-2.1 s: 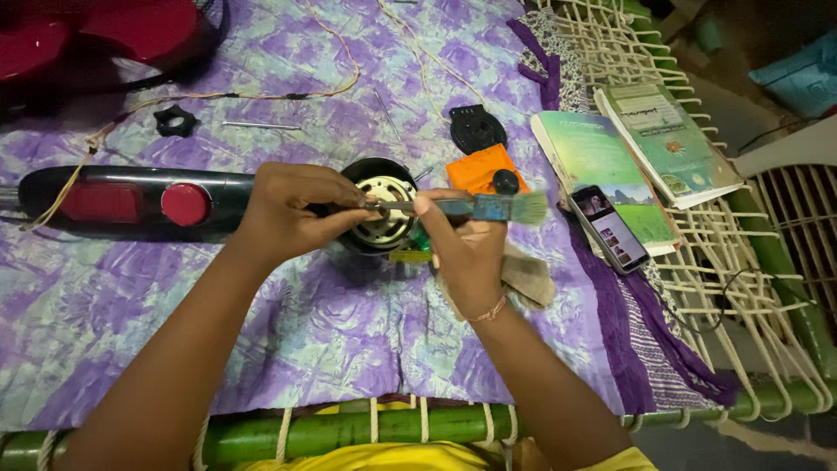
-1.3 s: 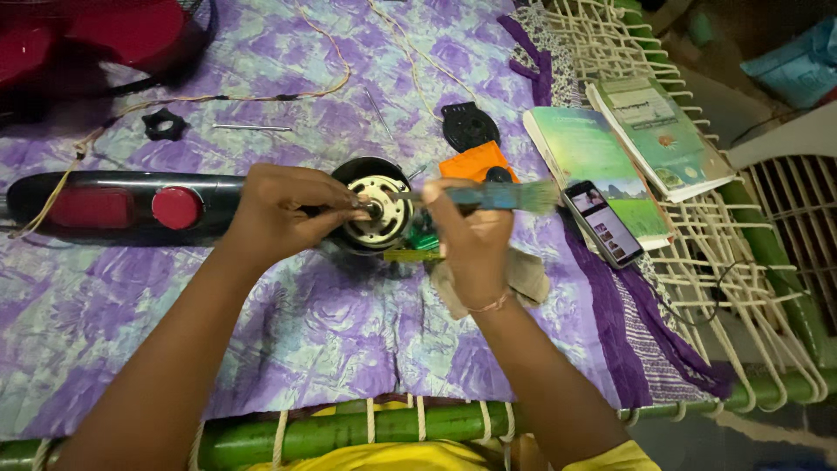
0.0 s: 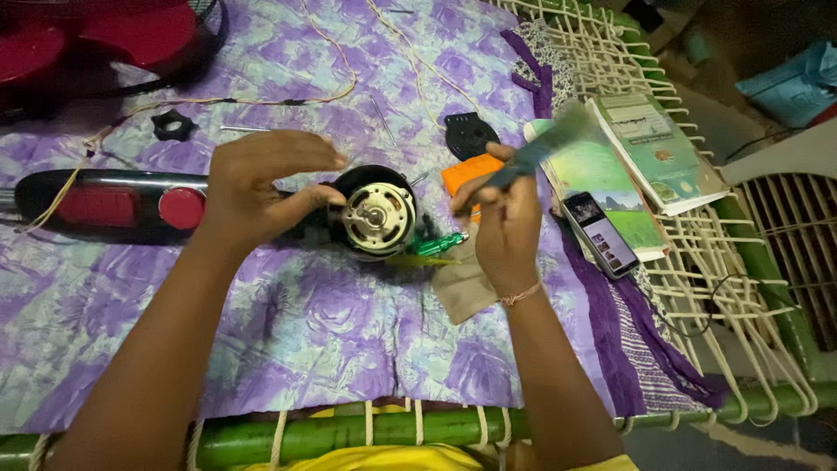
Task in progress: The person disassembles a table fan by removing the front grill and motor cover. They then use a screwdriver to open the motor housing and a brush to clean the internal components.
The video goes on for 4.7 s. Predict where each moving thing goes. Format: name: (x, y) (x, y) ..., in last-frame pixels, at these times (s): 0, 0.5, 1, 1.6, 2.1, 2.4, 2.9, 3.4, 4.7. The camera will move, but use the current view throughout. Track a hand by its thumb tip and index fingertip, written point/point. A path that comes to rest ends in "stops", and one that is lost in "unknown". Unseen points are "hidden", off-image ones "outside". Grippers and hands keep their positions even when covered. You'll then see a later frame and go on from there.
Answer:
paintbrush with dark handle: (523, 160) (492, 195) (461, 203) (393, 203) (348, 175) (359, 190) (327, 156) (345, 186) (296, 154)
black and red fan stand with motor: (203, 209) (203, 209) (203, 209) (203, 209) (235, 204) (234, 207) (215, 205) (210, 205) (172, 205)
left hand: (343, 198)/(334, 166) (335, 166)/(348, 156) (323, 151)/(333, 151) (391, 224)/(390, 201) (342, 161)/(355, 164) (346, 175)/(355, 179) (335, 157)/(343, 153) (333, 184)/(340, 179) (301, 135)/(297, 137)
right hand: (485, 182)/(492, 146) (489, 195)/(483, 184) (476, 206)/(464, 198) (411, 219)/(411, 176) (407, 217)/(412, 169) (407, 215)/(410, 169) (408, 215)/(410, 168) (408, 216)/(410, 170) (406, 217)/(409, 175)

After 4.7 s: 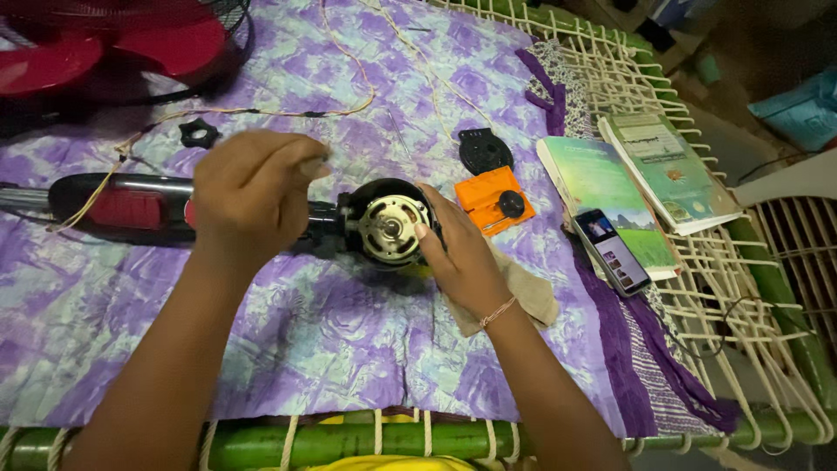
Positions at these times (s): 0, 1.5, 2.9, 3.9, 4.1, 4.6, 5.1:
paintbrush with dark handle: (316, 167) (352, 177) (365, 183) (353, 186) (343, 177) (341, 181) (356, 201)
black and red fan stand with motor: (194, 213) (234, 218) stops
left hand: (322, 149)/(318, 151) (360, 176)/(358, 170) (373, 195)/(370, 218) (370, 197)/(359, 220) (361, 194)/(360, 199) (358, 193)/(358, 197) (365, 212)/(371, 219)
right hand: (419, 229)/(422, 188) (414, 235)/(416, 188) (409, 244)/(413, 190) (408, 243)/(412, 190) (408, 244)/(412, 191) stops

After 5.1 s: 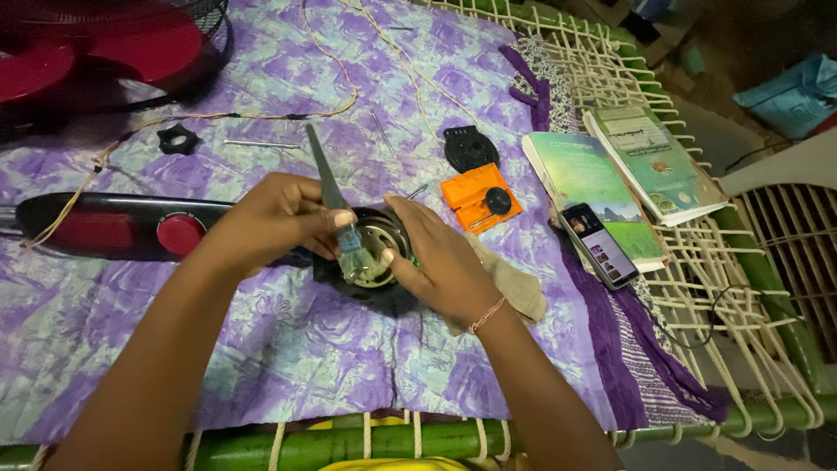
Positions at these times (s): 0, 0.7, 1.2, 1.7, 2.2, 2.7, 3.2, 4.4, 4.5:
paintbrush with dark handle: (337, 207) (358, 243) (351, 210) (368, 220) (364, 219) (362, 222) (309, 162) (272, 143) (275, 143)
black and red fan stand with motor: (209, 229) (218, 227) (215, 226) (222, 229) (221, 227) (222, 227) (192, 215) (157, 175) (159, 177)
left hand: (347, 218)/(354, 224) (349, 248)/(367, 253) (358, 223)/(362, 229) (374, 237)/(384, 234) (372, 228)/(379, 231) (373, 224)/(380, 229) (319, 178)/(317, 165) (285, 156)/(281, 140) (290, 159)/(284, 149)
right hand: (386, 254)/(391, 198) (402, 242)/(401, 187) (402, 245)/(399, 190) (400, 247)/(399, 191) (400, 241)/(404, 187) (399, 244)/(402, 190) (415, 214)/(416, 182) (458, 195)/(449, 171) (460, 197)/(451, 171)

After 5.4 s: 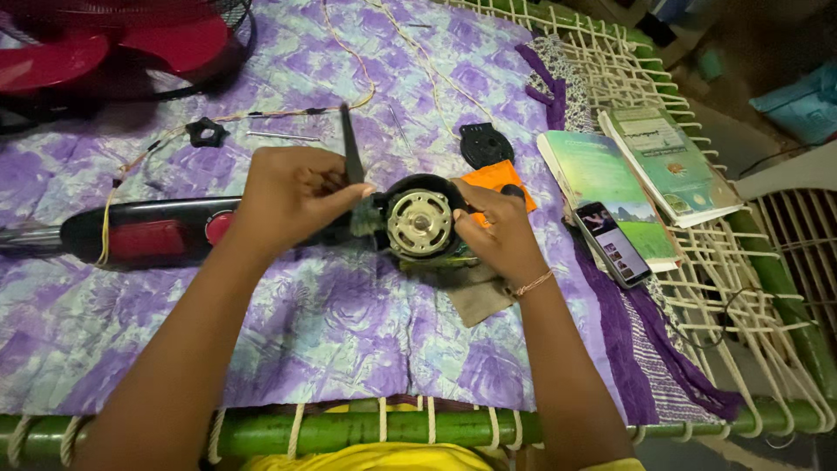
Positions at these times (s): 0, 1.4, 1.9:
paintbrush with dark handle: (356, 170) (265, 118) (293, 141)
black and red fan stand with motor: (222, 228) (257, 226) (255, 227)
left hand: (364, 191)/(349, 180) (283, 121)/(264, 122) (307, 162)/(293, 140)

